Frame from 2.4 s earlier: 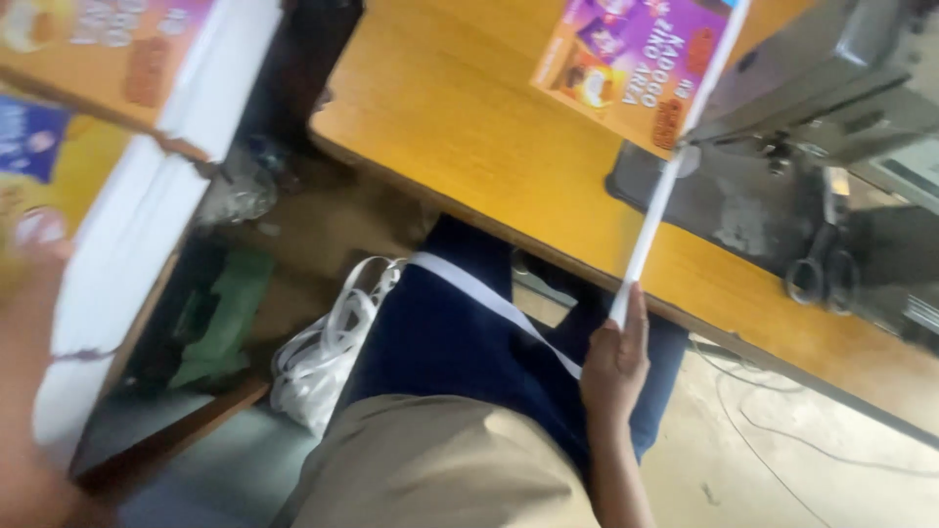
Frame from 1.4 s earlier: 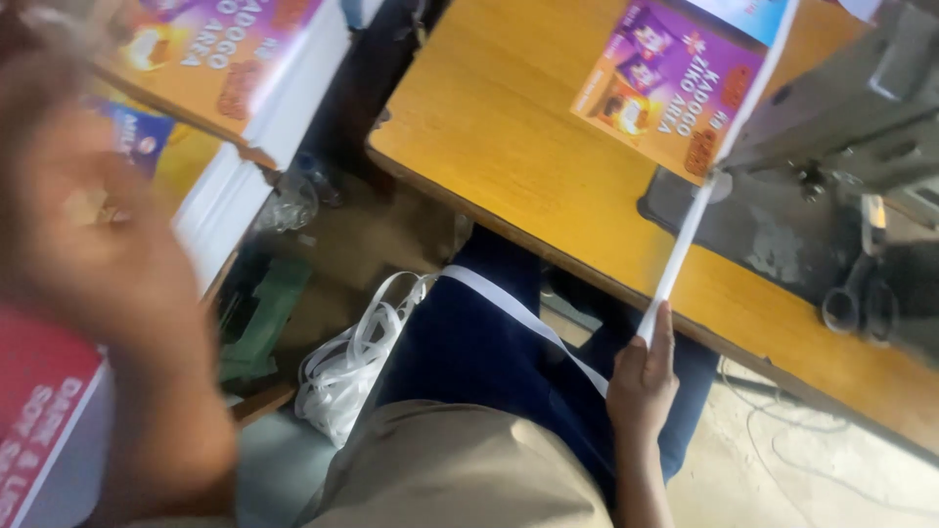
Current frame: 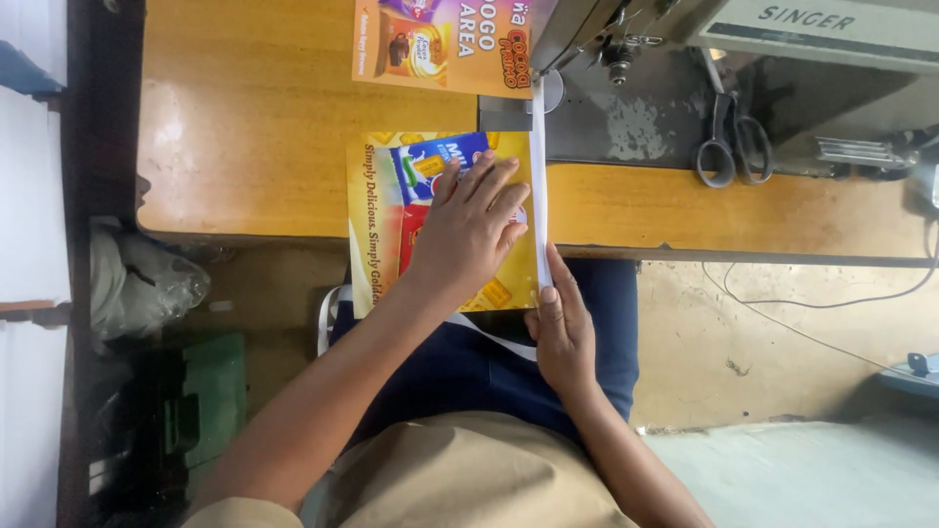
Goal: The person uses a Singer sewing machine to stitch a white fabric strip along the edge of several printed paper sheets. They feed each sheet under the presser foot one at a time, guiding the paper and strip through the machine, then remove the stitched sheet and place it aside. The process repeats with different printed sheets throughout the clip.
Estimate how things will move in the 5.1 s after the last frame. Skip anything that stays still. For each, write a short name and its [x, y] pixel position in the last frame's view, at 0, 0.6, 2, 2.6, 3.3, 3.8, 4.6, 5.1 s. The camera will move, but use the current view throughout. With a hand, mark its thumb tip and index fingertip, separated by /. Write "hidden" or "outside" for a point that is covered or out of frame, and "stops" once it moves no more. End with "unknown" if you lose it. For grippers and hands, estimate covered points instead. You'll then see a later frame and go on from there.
yellow biscuit advert sheet: [442, 223] [446, 200] [440, 197] [441, 198] [434, 190] [436, 165] [438, 151] [439, 133]
white fabric strip: [541, 249] [542, 240] [537, 240] [538, 242] [537, 235] [538, 214] [537, 223] [538, 195]
orange and purple advert sheet: [445, 32] [445, 32] [445, 32] [445, 32] [450, 64] [472, 48] hidden hidden
left hand: [524, 223]/[527, 190] [535, 200]/[531, 175] [555, 224]/[532, 179] [555, 229]/[538, 180] [550, 224]/[534, 163] [548, 201]/[533, 140] [548, 195]/[538, 151] [544, 214]/[537, 162]
right hand: [553, 293]/[550, 251] [543, 296]/[549, 247] [545, 305]/[535, 251] [548, 305]/[539, 250] [548, 302]/[542, 242] [545, 277]/[542, 217] [546, 288]/[540, 238] [547, 278]/[540, 227]

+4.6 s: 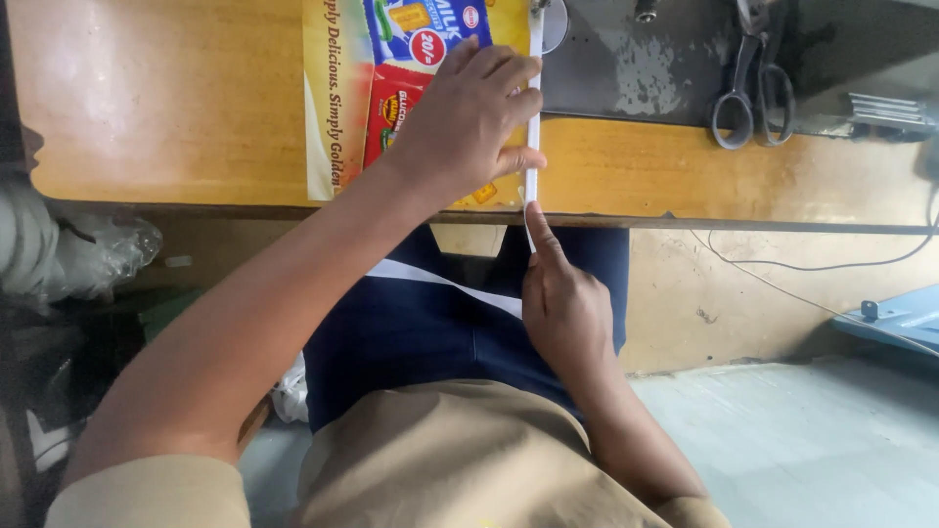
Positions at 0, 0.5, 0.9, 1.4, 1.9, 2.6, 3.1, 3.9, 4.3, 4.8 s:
yellow biscuit advert sheet: [415, 97] [416, 74] [414, 35] outside outside [418, 2] outside stops
white fabric strip: [531, 191] [534, 158] [535, 128] [537, 76] [534, 70] [535, 166] [537, 177] [540, 195] [529, 209] [528, 197]
left hand: [545, 157]/[536, 103] [540, 179]/[534, 116] [528, 155]/[531, 138] [516, 94]/[533, 89] [525, 55]/[529, 51] [557, 123]/[532, 90] [552, 153]/[540, 108] [239, 349]/[163, 332] outside outside
right hand: [539, 265]/[535, 209] [540, 254]/[535, 195] [547, 205]/[534, 155] [546, 146]/[534, 99] [545, 117]/[537, 66] [548, 255]/[539, 197] [542, 256]/[541, 201] [545, 260]/[538, 213] [541, 264]/[532, 222] [540, 256]/[533, 213]

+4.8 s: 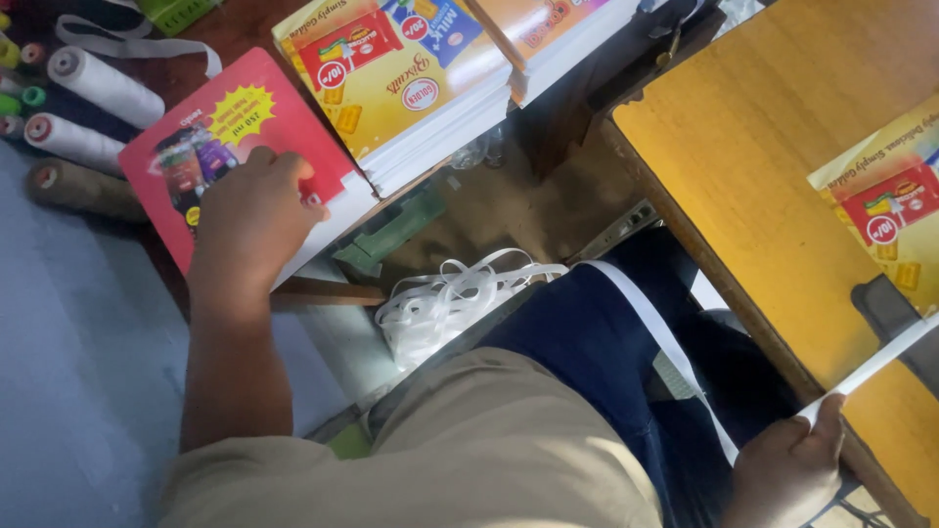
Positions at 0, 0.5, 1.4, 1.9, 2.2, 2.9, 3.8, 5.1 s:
yellow biscuit advert sheet: [892, 202] [892, 202] [892, 202] [892, 202] [892, 202] [892, 202] [892, 202] outside
red soy sauce advert sheet: [235, 158] [463, 203] [847, 277] [853, 314] [839, 318] [818, 311] [819, 310] [859, 280]
white fabric strip: [851, 384] [853, 378] [876, 389] [876, 396] [873, 399] [866, 392] [854, 393] [888, 368]
left hand: [324, 212]/[301, 181] outside/[184, 7] [804, 357]/[879, 324] [770, 416]/[827, 389] [795, 401]/[840, 380] [872, 370]/[905, 358] [882, 393]/[904, 361] [918, 371]/outside
right hand: [811, 425]/[835, 398] [798, 426]/[823, 400] [824, 427]/[870, 398] [860, 441]/[870, 407] [842, 432]/[861, 410] [826, 426]/[854, 408] [808, 419]/[845, 397] [857, 400]/[887, 371]

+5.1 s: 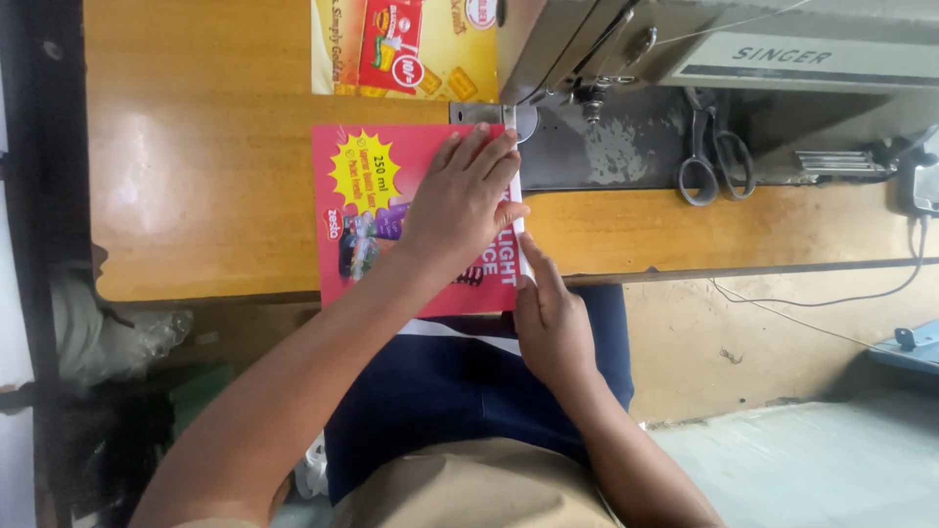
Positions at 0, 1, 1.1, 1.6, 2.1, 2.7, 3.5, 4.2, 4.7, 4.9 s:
yellow biscuit advert sheet: [406, 37] [409, 64] [409, 64] [409, 64] [405, 36] [404, 23] [407, 28] [401, 13] outside outside
red soy sauce advert sheet: [415, 220] [417, 197] [419, 197] [417, 197] [414, 204] [414, 184] [419, 171] [413, 167] [410, 116] [411, 101]
white fabric strip: [519, 229] [526, 256] [527, 255] [524, 260] [519, 263] [522, 252] [524, 242] [520, 239] [519, 199] [519, 186]
left hand: [536, 205]/[519, 161] [537, 220]/[519, 170] [536, 219]/[517, 178] [533, 253]/[512, 199] [527, 246]/[510, 198] [529, 233]/[515, 193] [534, 252]/[524, 210] [522, 256]/[516, 237] [520, 214]/[514, 197] [512, 202]/[513, 178]
right hand: [526, 282]/[520, 234] [527, 320]/[534, 271] [528, 321]/[534, 273] [532, 327]/[524, 272] [529, 326]/[522, 272] [526, 314]/[522, 267] [536, 314]/[528, 266] [534, 304]/[525, 255] [531, 257]/[520, 213] [528, 237]/[517, 195]

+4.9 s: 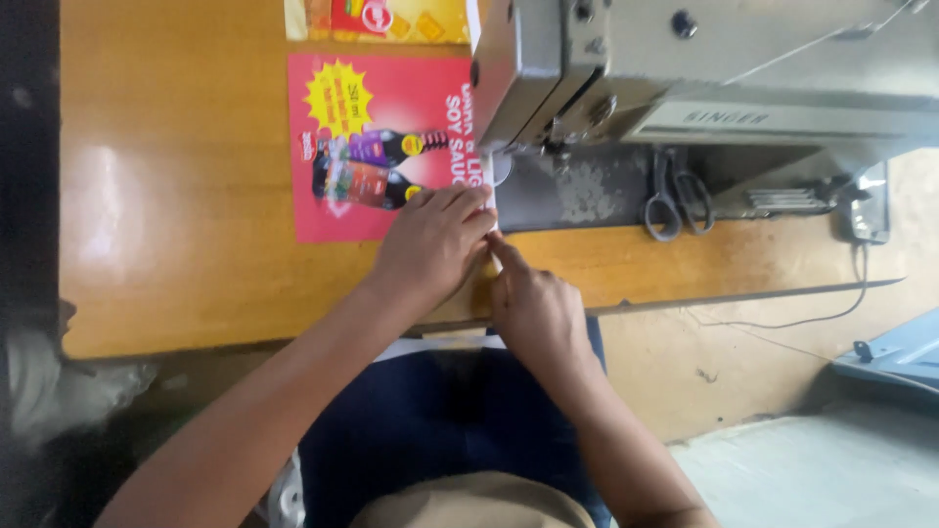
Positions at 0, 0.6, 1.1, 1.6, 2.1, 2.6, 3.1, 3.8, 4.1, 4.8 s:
yellow biscuit advert sheet: [379, 16] outside outside outside outside outside hidden hidden hidden hidden
red soy sauce advert sheet: [387, 148] [384, 99] [381, 115] [385, 120] [385, 120] [385, 120] [385, 120] [385, 120] [385, 126] [380, 99]
white fabric strip: [493, 227] [490, 204] [494, 234] [497, 272] [499, 280] [502, 281] [494, 284] [493, 289] [492, 279] [491, 237]
left hand: [487, 242]/[487, 220] [485, 211]/[484, 198] [475, 220]/[481, 218] [501, 249]/[486, 216] [503, 250]/[492, 215] [505, 249]/[493, 216] [502, 244]/[495, 204] [514, 303]/[494, 259] [513, 296]/[493, 253] [510, 249]/[488, 210]
right hand: [504, 276]/[492, 235] [494, 242]/[489, 212] [500, 294]/[500, 247] [513, 348]/[505, 301] [511, 354]/[507, 307] [511, 360]/[510, 313] [507, 362]/[503, 312] [507, 366]/[496, 315] [505, 358]/[498, 309] [502, 313]/[492, 267]

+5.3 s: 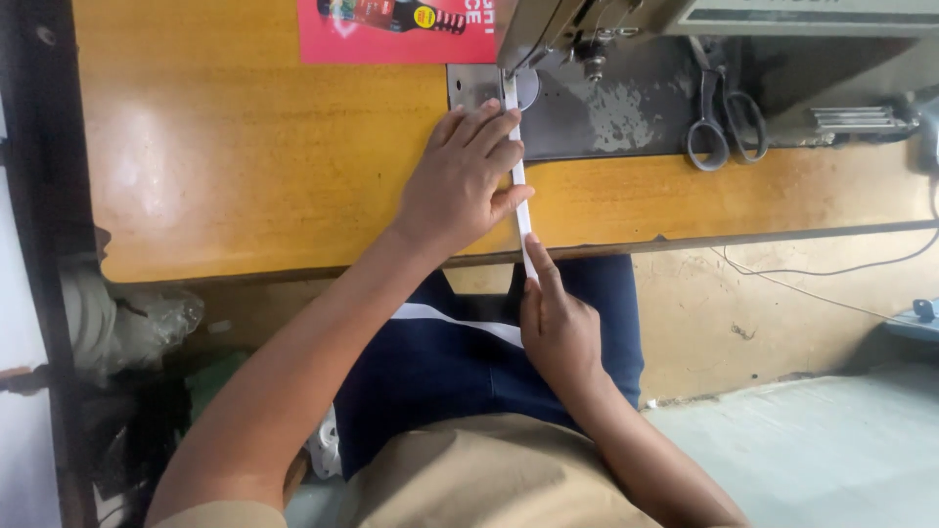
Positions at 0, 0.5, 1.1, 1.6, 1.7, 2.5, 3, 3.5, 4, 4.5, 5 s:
red soy sauce advert sheet: [399, 22] [403, 60] [403, 60] [403, 60] [403, 60] [403, 60] hidden hidden hidden hidden hidden
white fabric strip: [524, 217] [526, 234] [522, 235] [524, 238] [524, 234] [521, 201] [521, 178] [517, 142] [524, 173] [527, 232] [527, 218]
left hand: [528, 189]/[516, 152] [537, 201]/[523, 147] [535, 197]/[517, 153] [536, 219]/[522, 167] [536, 230]/[524, 176] [530, 230]/[524, 211] [519, 195]/[526, 185] [515, 145]/[522, 138] [517, 149]/[518, 139] [529, 165]/[513, 144] [532, 184]/[518, 151]
right hand: [535, 286]/[535, 242] [534, 300]/[533, 255] [529, 303]/[531, 257] [539, 313]/[532, 264] [540, 314]/[532, 262] [535, 291]/[528, 238] [539, 256]/[525, 205] [535, 200]/[519, 161] [531, 195]/[524, 156] [533, 278]/[536, 232] [535, 294]/[535, 244]

